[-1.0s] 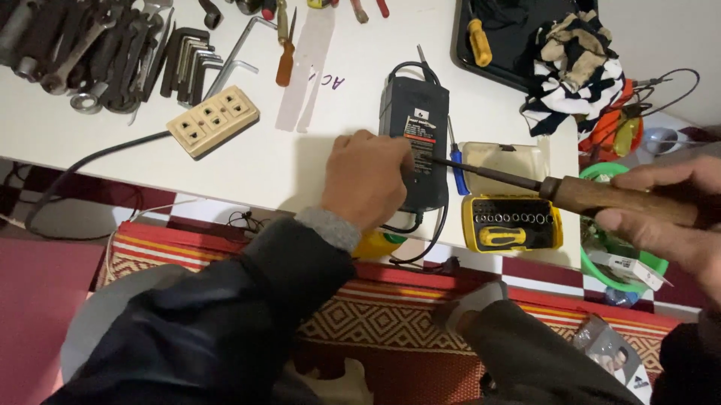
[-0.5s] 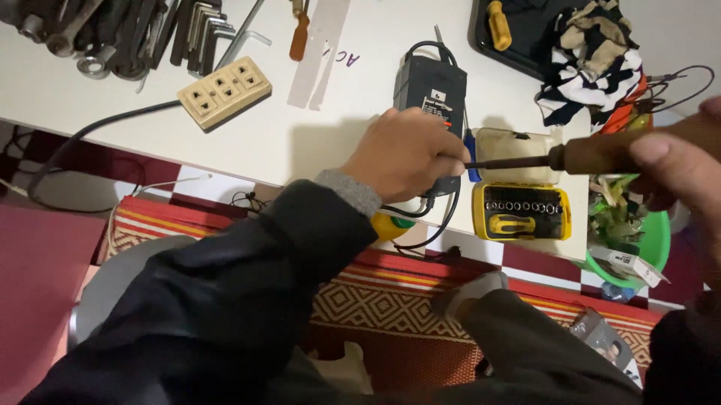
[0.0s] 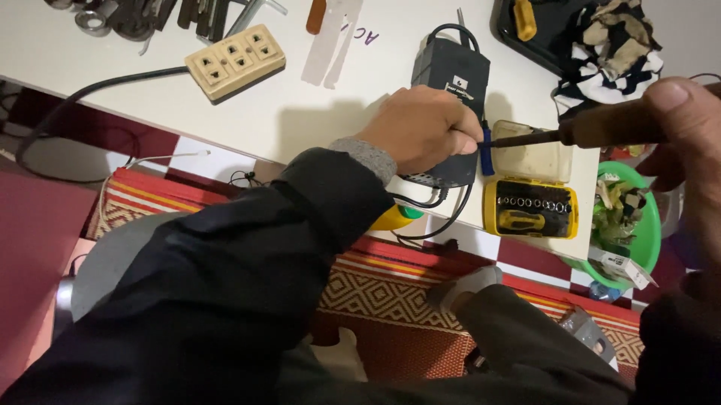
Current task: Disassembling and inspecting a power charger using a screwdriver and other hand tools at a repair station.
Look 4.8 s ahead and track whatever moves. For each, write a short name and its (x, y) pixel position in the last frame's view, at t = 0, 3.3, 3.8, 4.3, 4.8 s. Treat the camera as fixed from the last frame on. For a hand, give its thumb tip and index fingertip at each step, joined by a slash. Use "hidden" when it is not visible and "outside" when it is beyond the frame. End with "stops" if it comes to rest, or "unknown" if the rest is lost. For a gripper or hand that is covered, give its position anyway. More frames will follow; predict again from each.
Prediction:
large wooden-handled screwdriver: (588, 129) (586, 40) (426, 27) (389, 33) (380, 69)
small orange-handled screwdriver: (317, 11) (317, 11) (317, 11) (317, 11) outside
black power charger: (453, 107) (480, 61) stops
left hand: (469, 141)/(474, 142) (450, 86)/(437, 11) (397, 4)/outside (461, 19)/outside (465, 8)/outside
right hand: (672, 92)/(617, 122) (658, 46)/(699, 7) (412, 39)/(411, 9) (353, 47)/(354, 35) (332, 51)/(324, 34)

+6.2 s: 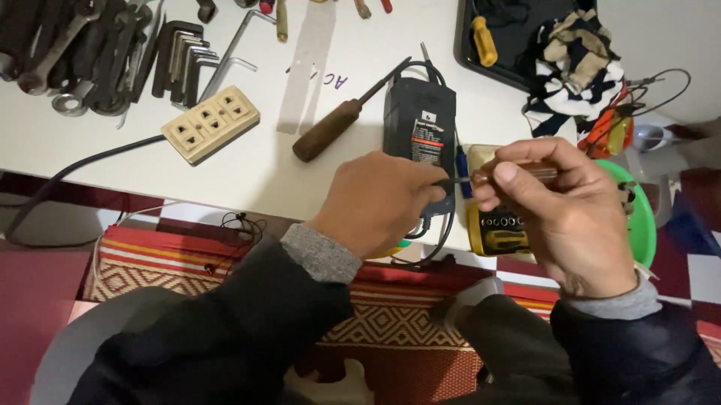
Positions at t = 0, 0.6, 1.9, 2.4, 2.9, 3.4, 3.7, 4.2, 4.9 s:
small orange-handled screwdriver: (487, 177) (498, 179) (469, 181) (520, 143) (535, 138) (510, 151) (469, 172) (470, 187) (467, 195)
left hand: (435, 192)/(435, 182) (399, 198)/(384, 187) (394, 192)/(385, 182) (396, 191)/(386, 181) (399, 197)/(387, 182) (401, 196)/(388, 185) (401, 199)/(394, 165) (405, 200)/(397, 164) (402, 201)/(393, 175)
right hand: (506, 170)/(502, 155) (504, 177)/(512, 164) (489, 187)/(481, 177) (535, 146)/(533, 130) (555, 141)/(547, 124) (529, 163)/(519, 146) (472, 205)/(468, 176) (466, 217)/(468, 186) (451, 302)/(449, 262)

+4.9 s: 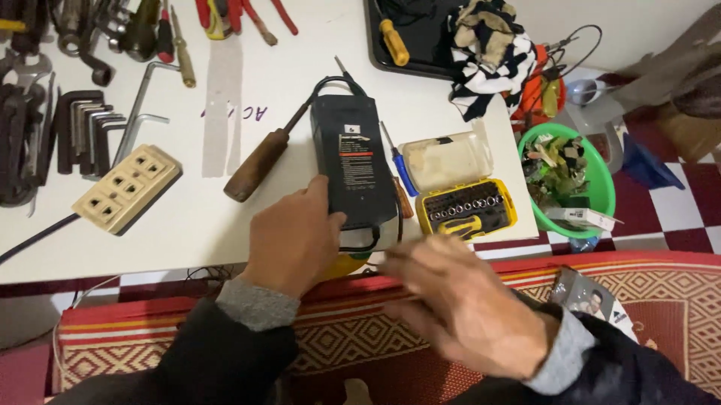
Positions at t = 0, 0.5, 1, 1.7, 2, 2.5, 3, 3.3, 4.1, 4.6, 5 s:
black power charger: (353, 161) (356, 164) (357, 164) (358, 162) (358, 163) (356, 162) (356, 162) (355, 163) (363, 163) (365, 164) (375, 165)
yellow socket and bit set case with clear lid: (456, 187) (456, 187) (456, 187) (456, 187) (456, 187) (466, 185) (468, 180) stops
left hand: (334, 217)/(319, 195) (335, 220)/(321, 196) (334, 220)/(324, 192) (338, 215)/(322, 184) (338, 215)/(323, 185) (337, 214)/(323, 185) (339, 216)/(322, 184) (336, 217)/(321, 185) (352, 220)/(329, 184) (354, 214)/(330, 180) (367, 178)/(344, 222)
right hand: (391, 308)/(379, 270) (413, 339)/(400, 303) (409, 346)/(394, 308) (438, 276)/(443, 277) (444, 257)/(455, 259) (453, 243)/(454, 244) (451, 231)/(452, 231) (443, 240)/(446, 239) (421, 264)/(414, 217) (488, 214)/(482, 219) (565, 253)/(566, 242)

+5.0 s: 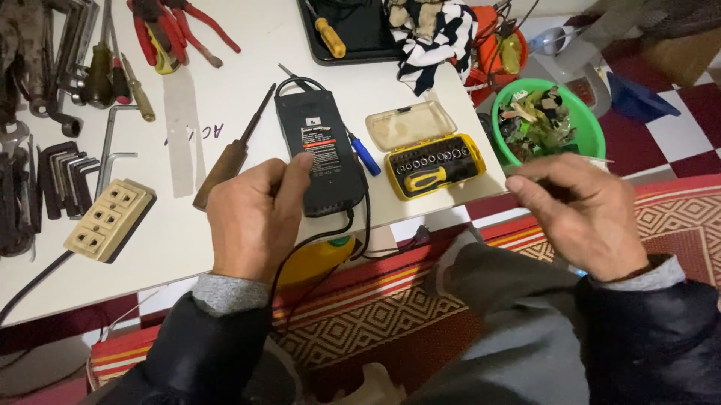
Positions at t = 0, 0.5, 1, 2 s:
left hand: (304, 159)/(295, 204) (298, 138)/(303, 195) (301, 140)/(304, 203) (312, 170)/(283, 110)
right hand: (513, 189)/(512, 179) (559, 182)/(559, 166) (552, 189)/(542, 180) (544, 205)/(543, 196)

